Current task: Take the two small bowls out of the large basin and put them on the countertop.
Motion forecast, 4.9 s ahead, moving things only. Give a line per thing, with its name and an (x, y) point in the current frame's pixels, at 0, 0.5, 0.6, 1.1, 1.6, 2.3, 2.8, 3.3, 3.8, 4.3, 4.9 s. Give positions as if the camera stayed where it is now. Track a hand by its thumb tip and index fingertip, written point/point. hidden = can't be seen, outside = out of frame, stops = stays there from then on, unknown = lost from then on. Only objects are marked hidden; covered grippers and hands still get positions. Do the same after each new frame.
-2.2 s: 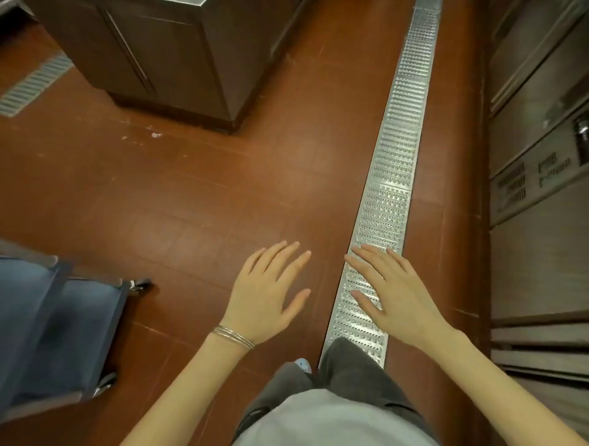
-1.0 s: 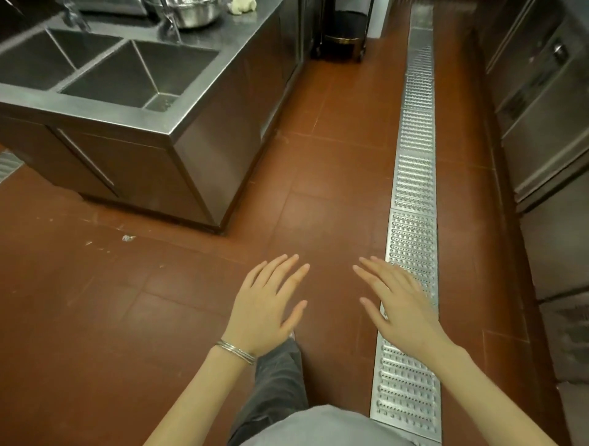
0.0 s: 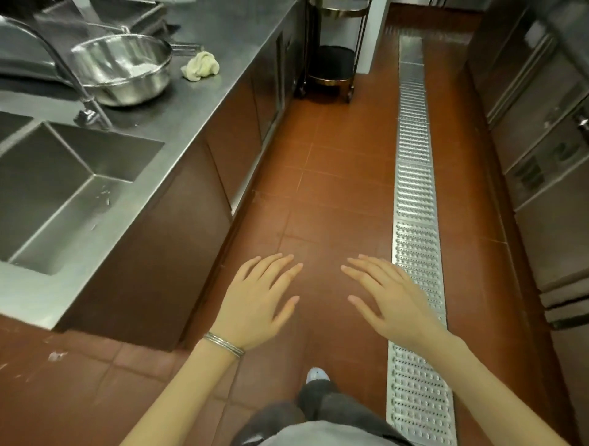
small white bowl: (143, 70) (143, 70) (143, 70) (143, 70) (143, 70) (143, 70) (143, 70) (143, 70) (143, 70) (166, 75) (162, 55)
beige cloth: (200, 66) (200, 66) (200, 66) (200, 66) (200, 66) (200, 66) (195, 69) (207, 48) (211, 67) stops
left hand: (295, 296)/(298, 268) (302, 176)/(301, 164) (295, 151)/(294, 142) (283, 84)/(280, 80) (268, 46)/(262, 45) (199, 41)/(191, 40) (178, 56)/(165, 54) (195, 56)/(178, 53) (181, 44)/(178, 53) (148, 81)/(133, 84) (160, 64)/(158, 78)
right hand: (350, 296)/(343, 271) (336, 174)/(330, 161) (331, 150)/(326, 142) (308, 78)/(303, 72) (285, 37)/(277, 34) (218, 35)/(211, 35) (201, 65)/(192, 64) (207, 38)/(200, 40) (211, 61)/(201, 57) (162, 62)/(152, 59) (163, 39)/(154, 38)

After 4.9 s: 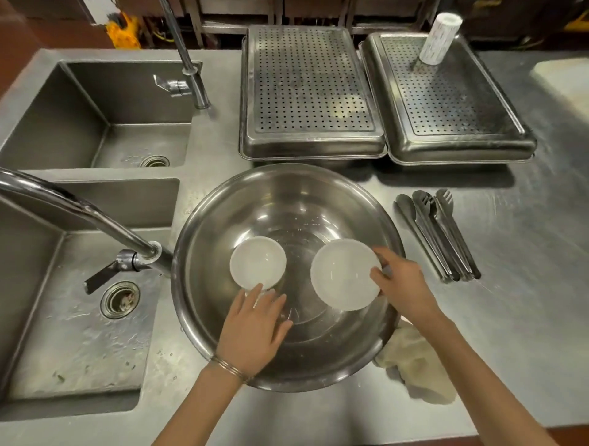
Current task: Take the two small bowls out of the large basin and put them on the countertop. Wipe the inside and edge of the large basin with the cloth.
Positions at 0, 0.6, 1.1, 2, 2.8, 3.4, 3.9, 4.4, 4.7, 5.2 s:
large stainless steel basin: (289, 274) (289, 274) (289, 274) (287, 276) (287, 274) (287, 273) (292, 274) (296, 297) (296, 305) (296, 307)
small white bowl: (346, 274) (445, 297) (437, 298) stops
small white bowl: (258, 263) (258, 263) (258, 263) (336, 242) (406, 242) stops
beige cloth: (416, 360) (416, 360) (416, 360) (416, 360) (416, 360) (408, 358) (431, 344) (306, 266) (301, 270) (286, 249)
left hand: (288, 316)/(280, 306) (365, 366)/(344, 353) (330, 364)/(317, 357) (323, 391)/(312, 373) (373, 354)/(356, 328) (376, 349)/(356, 327) (235, 347)/(220, 324) (189, 313)/(182, 263) (182, 315)/(161, 268) (180, 310)/(168, 261)
right hand: (375, 269)/(366, 248) (477, 312)/(475, 293) (443, 276)/(441, 259) (366, 241)/(361, 222) (426, 246)/(425, 232) (415, 364)/(403, 329) (441, 364)/(421, 328) (298, 266)/(291, 243) (275, 283)/(286, 251) (263, 249)/(278, 221)

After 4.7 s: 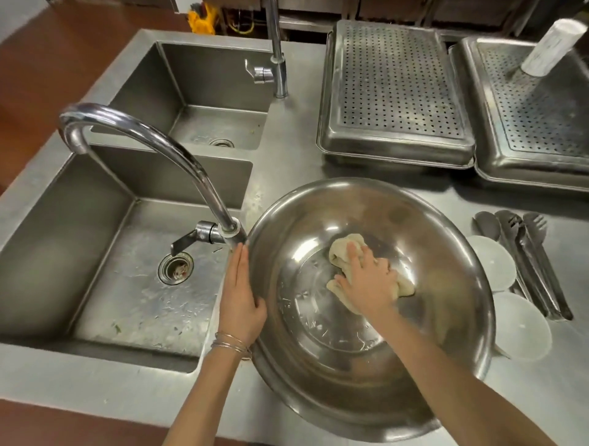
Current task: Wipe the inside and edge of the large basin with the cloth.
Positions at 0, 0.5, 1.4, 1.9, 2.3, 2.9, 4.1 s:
large stainless steel basin: (366, 306) (368, 308) (370, 303) (370, 304) (368, 301) (371, 306) (367, 321)
beige cloth: (361, 272) (349, 248) (288, 273) (335, 203) (317, 252) (328, 315) (339, 330)
left hand: (252, 293)/(242, 244) (251, 288)/(248, 238) (253, 273)/(250, 234) (255, 272)/(253, 230) (260, 263)/(249, 229) (253, 286)/(247, 241) (259, 271)/(253, 228)
right hand: (337, 280)/(353, 250) (330, 244)/(350, 218) (280, 277)/(275, 251) (328, 203)/(333, 169) (317, 253)/(311, 225) (330, 327)/(311, 323) (336, 345)/(317, 331)

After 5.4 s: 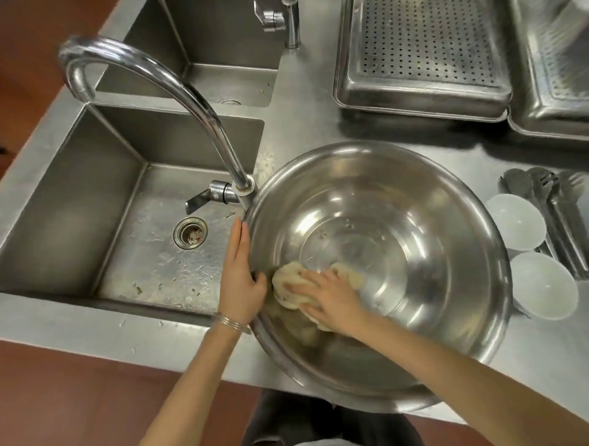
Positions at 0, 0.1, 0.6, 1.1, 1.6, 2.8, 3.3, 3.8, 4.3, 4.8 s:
large stainless steel basin: (375, 275) (373, 283) (379, 282) (389, 283) (380, 291) (396, 291) (404, 294) (404, 297) (399, 289) (398, 281)
beige cloth: (308, 291) (325, 309) (316, 300) (367, 225) (355, 299) (313, 308) (313, 223) (356, 266) (309, 314) (364, 307)
left hand: (255, 272)/(244, 220) (250, 255)/(250, 205) (261, 231)/(270, 183) (271, 266)/(258, 215) (269, 225)/(276, 182) (272, 274)/(262, 227) (284, 271)/(269, 231) (286, 246)/(283, 207) (280, 291)/(262, 250) (280, 267)/(266, 225)
right hand: (304, 305)/(287, 287) (326, 328)/(306, 320) (317, 318)/(294, 306) (355, 229)/(348, 206) (355, 308)/(333, 294) (301, 311)/(290, 288) (309, 216)/(320, 196) (351, 268)/(339, 252) (298, 308)/(297, 284) (352, 302)/(346, 283)

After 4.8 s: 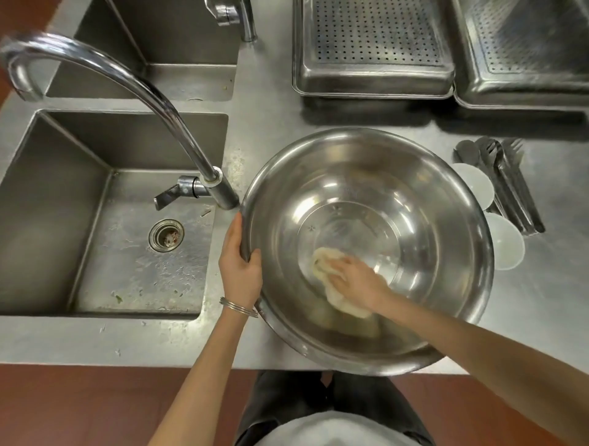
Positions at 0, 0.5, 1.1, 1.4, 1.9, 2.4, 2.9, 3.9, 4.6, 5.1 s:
large stainless steel basin: (366, 250) (362, 253) (375, 259) (379, 256) (375, 244) (380, 237) (388, 240) (369, 247) (362, 247) (356, 255)
beige cloth: (340, 280) (324, 345) (486, 316) (468, 329) (442, 339) (451, 333) (459, 334) (377, 305) (541, 371) (521, 299)
left hand: (255, 251)/(237, 212) (260, 256)/(249, 219) (348, 330)/(339, 344) (391, 354)/(370, 349) (399, 357)/(383, 336) (409, 353)/(389, 333) (404, 358)/(385, 332) (310, 307)/(310, 310) (318, 312)/(310, 331) (311, 323)/(306, 335)
right hand: (328, 277)/(321, 261) (318, 368)/(302, 331) (470, 312)/(473, 287) (448, 326)/(452, 306) (424, 335)/(425, 317) (436, 325)/(435, 308) (445, 331)/(442, 313) (369, 310)/(352, 297) (520, 361)/(497, 338) (512, 307)/(510, 273)

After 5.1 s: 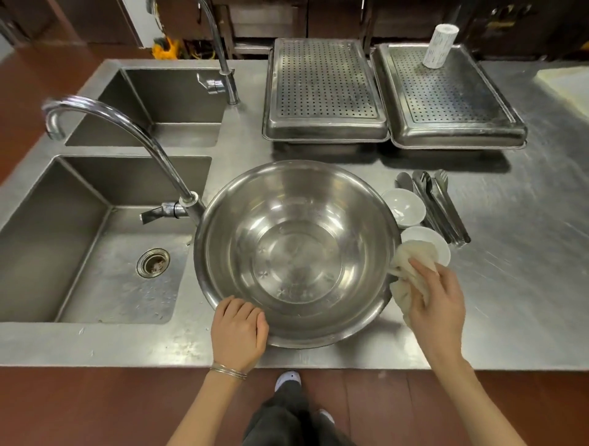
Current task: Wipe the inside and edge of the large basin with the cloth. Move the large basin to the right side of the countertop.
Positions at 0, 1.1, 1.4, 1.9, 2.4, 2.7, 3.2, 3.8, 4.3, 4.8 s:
large stainless steel basin: (297, 253) (295, 251) (293, 251) (291, 257) (293, 255) (294, 256) (292, 259) (390, 240) outside outside
beige cloth: (413, 274) (332, 292) (417, 348) (432, 300) (399, 322) stops
left hand: (257, 308)/(256, 323) (256, 307)/(254, 323) (260, 309)/(258, 326) (274, 319)/(271, 340) (221, 291)/(208, 266) (214, 272)/(194, 235) (204, 249)/(193, 220) (290, 206)/(285, 170) (468, 203)/(467, 169) (534, 203)/(528, 176)
right hand: (418, 287)/(413, 260) (324, 299)/(311, 276) (412, 400)/(391, 346) (430, 306)/(434, 277) (401, 284)/(397, 275) (370, 251)/(395, 229) (376, 249)/(391, 216) (507, 255)/(544, 216) outside outside

